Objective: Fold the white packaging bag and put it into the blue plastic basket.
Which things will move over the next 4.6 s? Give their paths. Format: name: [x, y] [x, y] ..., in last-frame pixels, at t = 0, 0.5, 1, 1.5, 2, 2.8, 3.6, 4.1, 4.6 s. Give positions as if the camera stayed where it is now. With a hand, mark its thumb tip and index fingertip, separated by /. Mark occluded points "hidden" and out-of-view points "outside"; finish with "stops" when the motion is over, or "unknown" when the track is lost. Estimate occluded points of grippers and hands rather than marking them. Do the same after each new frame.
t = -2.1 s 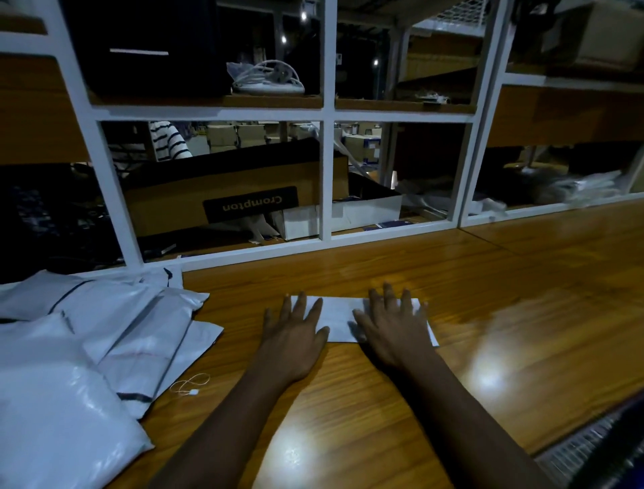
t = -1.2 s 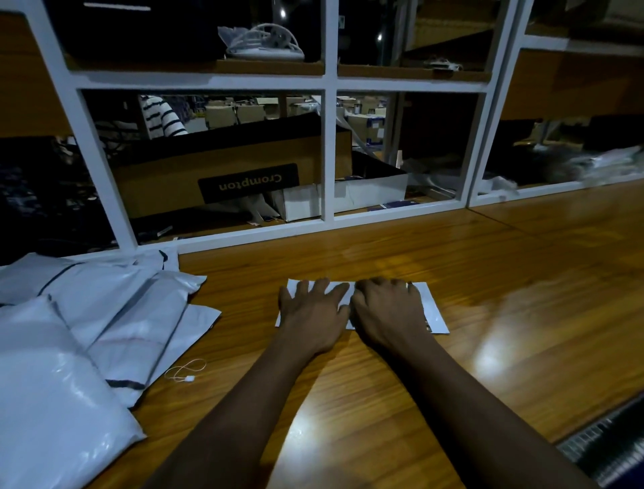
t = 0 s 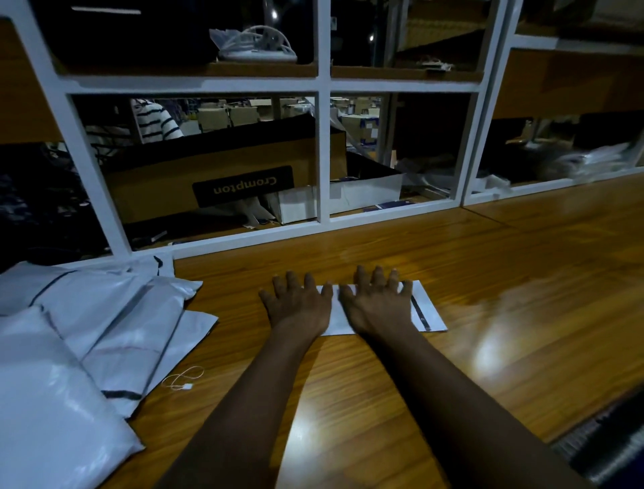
white packaging bag with black stripe: [360, 309] [360, 308] [357, 310] [347, 311] [344, 316] [373, 324] outside outside outside
left hand: [325, 281]/[305, 268] [341, 292]/[329, 274] [326, 287]/[316, 264] [320, 312]/[309, 284] [313, 305]/[304, 281] [329, 298]/[328, 282] [593, 339]/[585, 318] [631, 364]/[624, 343] [628, 363]/[622, 343]
right hand: [346, 286]/[364, 268] [351, 294]/[357, 277] [375, 292]/[389, 267] [376, 311]/[383, 283] [348, 337]/[360, 297] [357, 345]/[368, 287] outside outside outside

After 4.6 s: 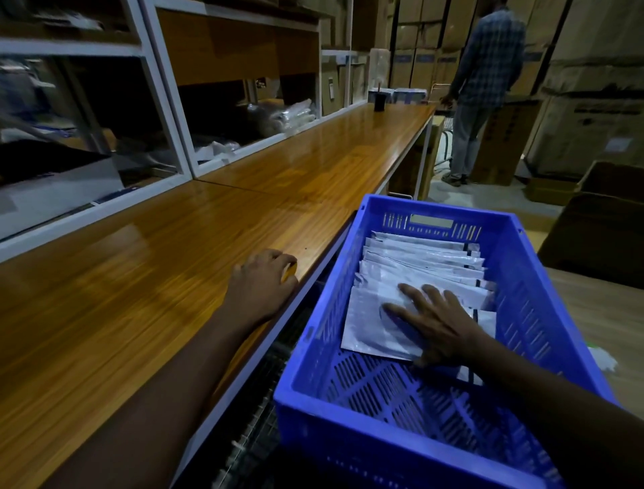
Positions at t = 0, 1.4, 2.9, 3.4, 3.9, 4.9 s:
left hand: [295, 272]/[294, 257] [292, 272]/[290, 253] outside outside outside outside
right hand: [413, 375]/[391, 299] [373, 269]/[389, 240] outside outside outside outside/[22, 332]

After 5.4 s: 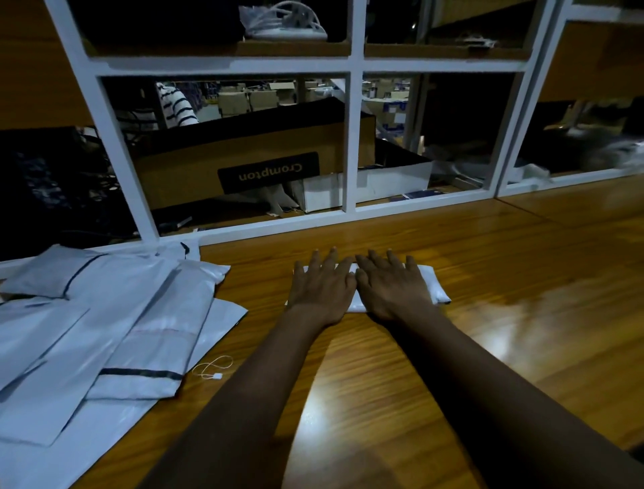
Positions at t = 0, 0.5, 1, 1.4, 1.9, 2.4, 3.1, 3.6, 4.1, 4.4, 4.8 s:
glossy white packaging bag: [364, 287] [368, 293] [365, 299] [368, 302] [381, 300] [381, 316] [371, 318] stops
left hand: [349, 273]/[347, 252] [351, 279]/[351, 271] [347, 286]/[337, 271] [347, 290]/[334, 281] [350, 305]/[351, 292] [372, 282]/[362, 300] [376, 287]/[365, 269] [371, 301]/[360, 277] [346, 316]/[346, 295] [340, 315]/[344, 289] [343, 309]/[344, 287]
right hand: [359, 275]/[361, 254] [363, 285]/[376, 295] [380, 285]/[389, 283] [388, 279]/[391, 281] [368, 301]/[381, 310] [396, 291]/[410, 309] [377, 285]/[380, 265] [385, 310]/[397, 315] [359, 312]/[362, 312] [358, 317]/[360, 303] [383, 319]/[388, 312]

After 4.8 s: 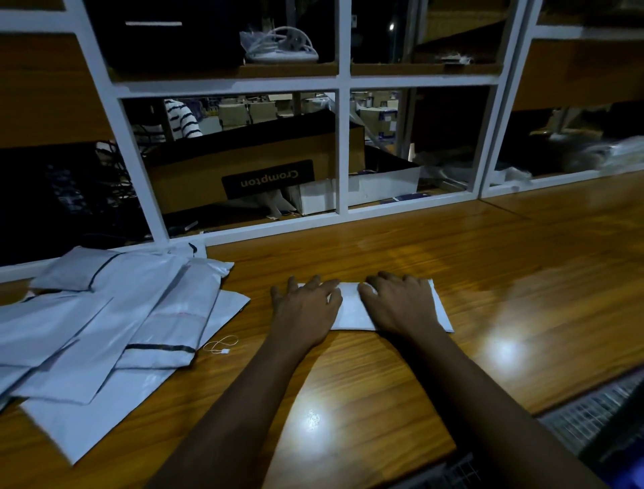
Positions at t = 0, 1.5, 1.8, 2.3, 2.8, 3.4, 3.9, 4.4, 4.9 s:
glossy white packaging bag: [362, 307] [363, 304] [365, 311] [370, 309] [367, 310] [357, 313] [350, 314] [360, 319] [516, 303]
left hand: [334, 296]/[336, 279] [363, 310]/[353, 273] [354, 292]/[356, 289] [360, 293]/[348, 270] [347, 293]/[341, 272] [352, 322]/[341, 280] [326, 311]/[323, 286] [333, 311]/[333, 291] [411, 299]/[411, 271]
right hand: [370, 305]/[375, 299] [364, 315]/[364, 277] [367, 313]/[374, 308] [361, 294]/[359, 268] [367, 294]/[369, 285] [356, 329]/[373, 279] [381, 317]/[379, 285] [359, 340]/[358, 290] [459, 316]/[475, 254]

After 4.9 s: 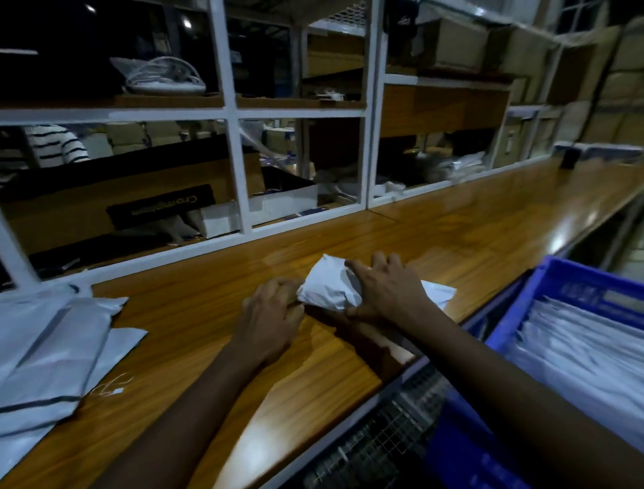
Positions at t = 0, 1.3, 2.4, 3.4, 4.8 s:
glossy white packaging bag: [367, 290] [600, 428] [593, 428] hidden hidden
long white packaging bag: [25, 348] [25, 348] [25, 348] [25, 348] [62, 348]
left hand: [302, 302]/[301, 278] [445, 311]/[446, 293] [434, 303]/[439, 289] [155, 318]/[154, 304] [184, 329]/[144, 305]
right hand: [339, 309]/[347, 257] [544, 444]/[532, 365] [537, 305]/[549, 282] [207, 310]/[210, 292] [200, 319]/[203, 294]

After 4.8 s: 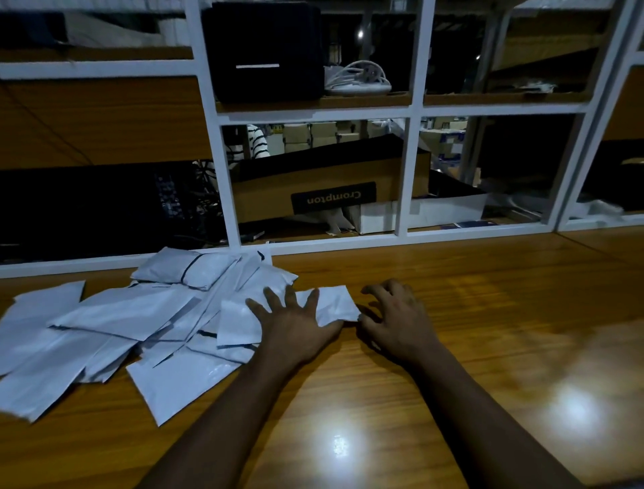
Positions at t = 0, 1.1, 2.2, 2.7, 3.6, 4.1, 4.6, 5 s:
long white packaging bag: [287, 315] [422, 316] [425, 313] [426, 311] [437, 309] [428, 310] stops
left hand: [345, 319]/[312, 285] [413, 307]/[412, 293] [419, 301]/[417, 280] [418, 294]/[408, 279] [410, 292]/[404, 275] [409, 292]/[391, 274] [430, 296]/[428, 284] [430, 296]/[425, 282]
right hand: [359, 314]/[363, 289] [420, 303]/[428, 300] [427, 298]/[426, 284] [428, 296]/[425, 282] [416, 297]/[418, 278] [444, 298]/[447, 287] [439, 298]/[447, 291] [442, 299]/[455, 284]

